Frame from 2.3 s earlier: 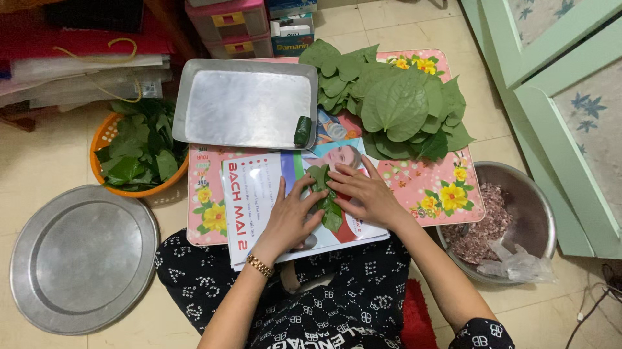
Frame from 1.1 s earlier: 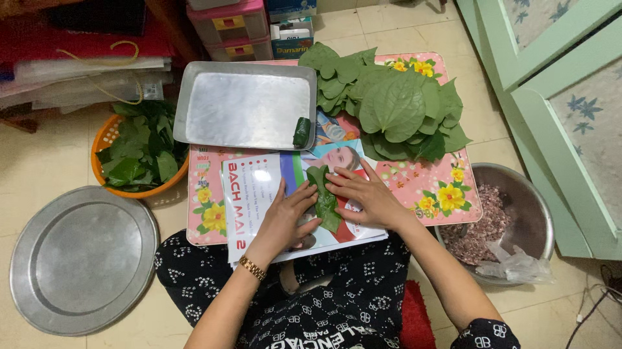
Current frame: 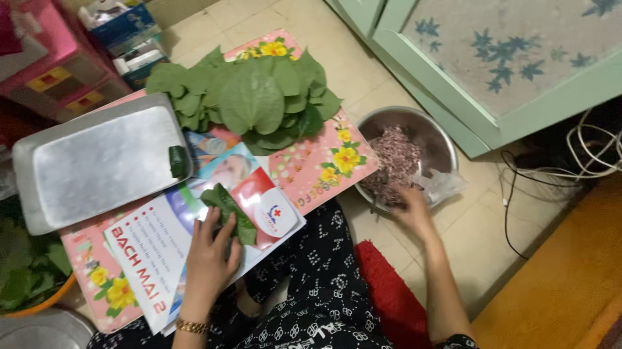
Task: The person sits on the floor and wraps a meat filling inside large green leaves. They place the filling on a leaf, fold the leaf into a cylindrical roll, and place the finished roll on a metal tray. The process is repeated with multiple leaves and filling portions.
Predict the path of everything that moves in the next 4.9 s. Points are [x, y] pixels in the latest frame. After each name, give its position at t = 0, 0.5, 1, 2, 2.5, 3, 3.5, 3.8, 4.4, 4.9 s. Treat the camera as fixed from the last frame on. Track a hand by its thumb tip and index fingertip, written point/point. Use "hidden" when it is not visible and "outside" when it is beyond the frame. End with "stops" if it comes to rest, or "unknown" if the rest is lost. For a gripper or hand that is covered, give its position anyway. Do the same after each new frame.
green leaf wrapper: [229, 213] [228, 213] [229, 213] [229, 214] [230, 213] [234, 222] [237, 223] [237, 219] [239, 216] [240, 224]
metal spoon: [379, 194] [400, 179] [377, 200] [400, 195] [417, 178] [240, 198] [234, 200] [373, 163] [375, 210] [375, 210]
portion of minced meat filling: hidden hidden hidden [370, 190] [382, 167] [217, 198] [215, 203] [219, 203] [224, 200] [223, 208]
right hand: [393, 210]/[396, 186] [406, 183]/[405, 177] [379, 201]/[377, 196] [401, 190]/[393, 191] [442, 180]/[429, 178] [269, 199]/[260, 193] [277, 202]/[267, 196] [406, 170]/[394, 165] [372, 217]/[383, 191] [258, 213]/[249, 195]

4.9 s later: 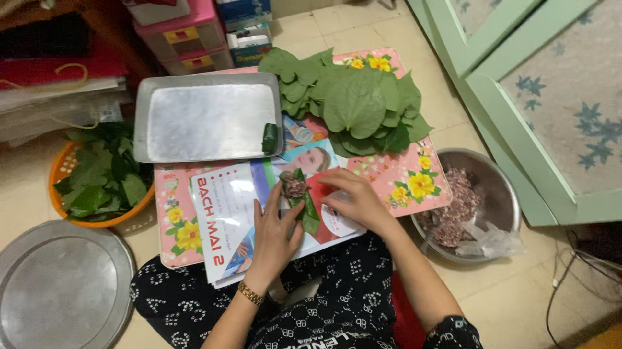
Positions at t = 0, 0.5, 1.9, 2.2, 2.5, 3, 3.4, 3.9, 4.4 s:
left hand: [299, 225]/[300, 202] [290, 213]/[282, 180] [289, 197]/[282, 176] [291, 186]/[289, 182] [284, 185]/[282, 177] [287, 187]/[286, 182] [294, 198]/[279, 170] [295, 197]/[283, 162] [292, 202]/[292, 174]
right hand: [324, 200]/[321, 182] [307, 199]/[299, 177] [310, 190]/[304, 179] [306, 188]/[306, 184] [308, 187]/[303, 178] [300, 183]/[297, 179] [308, 184]/[307, 179] [309, 180]/[306, 172] [306, 187]/[299, 167]

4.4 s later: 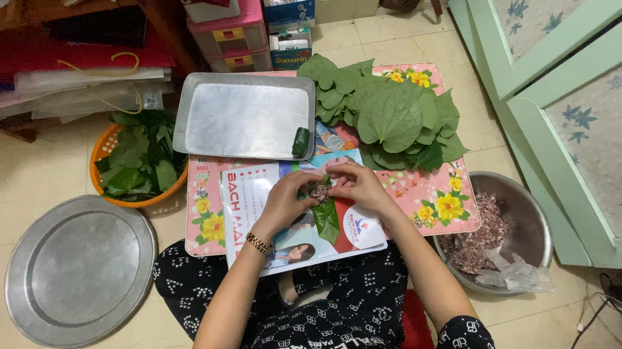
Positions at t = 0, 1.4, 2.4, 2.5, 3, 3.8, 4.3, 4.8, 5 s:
left hand: [317, 207]/[320, 179] [320, 203]/[318, 189] [321, 215]/[321, 194] [322, 213]/[321, 194] [321, 211]/[318, 198] [319, 217]/[316, 200] [313, 216]/[317, 204] [322, 217]/[319, 212] [321, 217]/[317, 208]
right hand: [332, 193]/[327, 173] [336, 205]/[332, 197] [333, 207]/[324, 193] [333, 206]/[325, 193] [333, 208]/[335, 198] [331, 212]/[335, 206] [334, 215]/[333, 208] [337, 222]/[334, 213] [336, 216]/[337, 211]

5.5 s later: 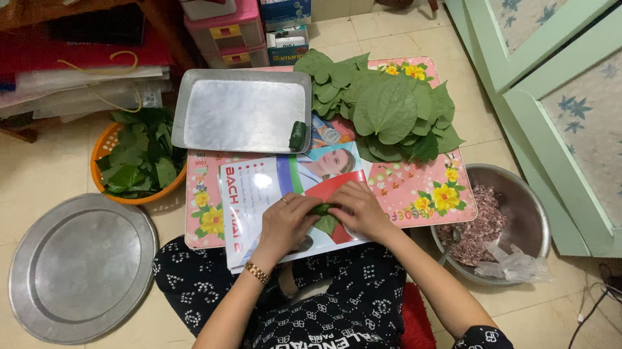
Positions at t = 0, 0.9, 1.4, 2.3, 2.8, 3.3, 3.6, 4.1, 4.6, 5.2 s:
green leaf wrapper: [324, 214] [326, 220] [338, 228] [311, 214] [294, 196] [289, 195] [296, 198] [298, 196] [276, 124] [285, 134]
left hand: [317, 217]/[317, 202] [330, 229]/[323, 212] [335, 237]/[331, 224] [317, 220]/[314, 206] [290, 193]/[302, 185] [291, 196]/[303, 186] [297, 201]/[298, 187] [301, 204]/[301, 187] [275, 124]/[271, 123] [282, 134]/[279, 133]
right hand: [331, 212]/[330, 202] [335, 223]/[332, 209] [343, 239]/[341, 215] [327, 225]/[319, 205] [329, 220]/[326, 198] [312, 219]/[306, 192] [313, 210]/[315, 182] [313, 201]/[311, 177] [331, 189]/[330, 173] [344, 188]/[342, 174]

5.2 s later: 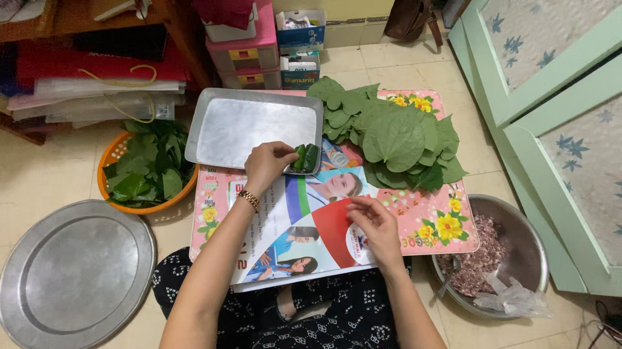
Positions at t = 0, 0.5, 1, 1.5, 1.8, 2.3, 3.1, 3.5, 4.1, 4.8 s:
large heart-shaped green leaf: [395, 138] [395, 138] [369, 174] [345, 204] [335, 201] [326, 212] [338, 239] [334, 242] [329, 240] [329, 238]
left hand: [295, 156]/[292, 154] [308, 160]/[307, 156] [360, 209]/[360, 189] [341, 211]/[350, 200] [345, 220]/[346, 214] [348, 222]/[345, 221] [323, 219]/[323, 208] [323, 217]/[317, 199] [318, 245]/[308, 219] [313, 232]/[302, 221]
right hand: [353, 213]/[352, 200] [404, 172]/[415, 182] [390, 190]/[390, 183] [360, 209]/[354, 202] [354, 221]/[353, 213] [354, 223]/[356, 218] [353, 222]/[353, 208] [339, 230]/[341, 217] [338, 239]/[338, 224] [346, 240]/[338, 228]

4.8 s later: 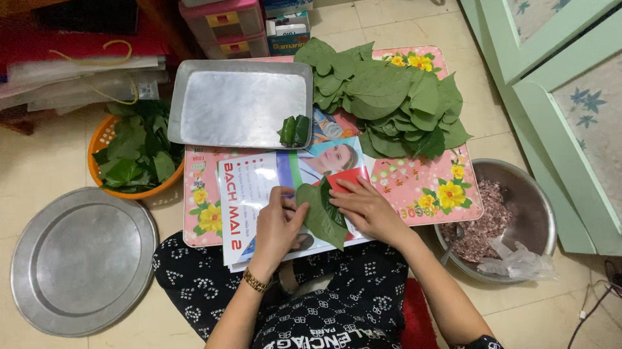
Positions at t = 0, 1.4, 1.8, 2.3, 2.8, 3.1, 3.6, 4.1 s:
left hand: [305, 208]/[294, 197] [322, 225]/[318, 202] [322, 224]/[318, 202] [323, 225]/[319, 200] [327, 223]/[320, 199] [326, 228]/[322, 202] [324, 231]/[321, 205] [320, 231]/[320, 204]
right hand: [341, 213]/[332, 202] [334, 217]/[328, 201] [340, 211]/[331, 197] [339, 212]/[331, 197] [335, 214]/[330, 199] [335, 215]/[331, 199] [337, 221]/[328, 202] [335, 225]/[330, 205]

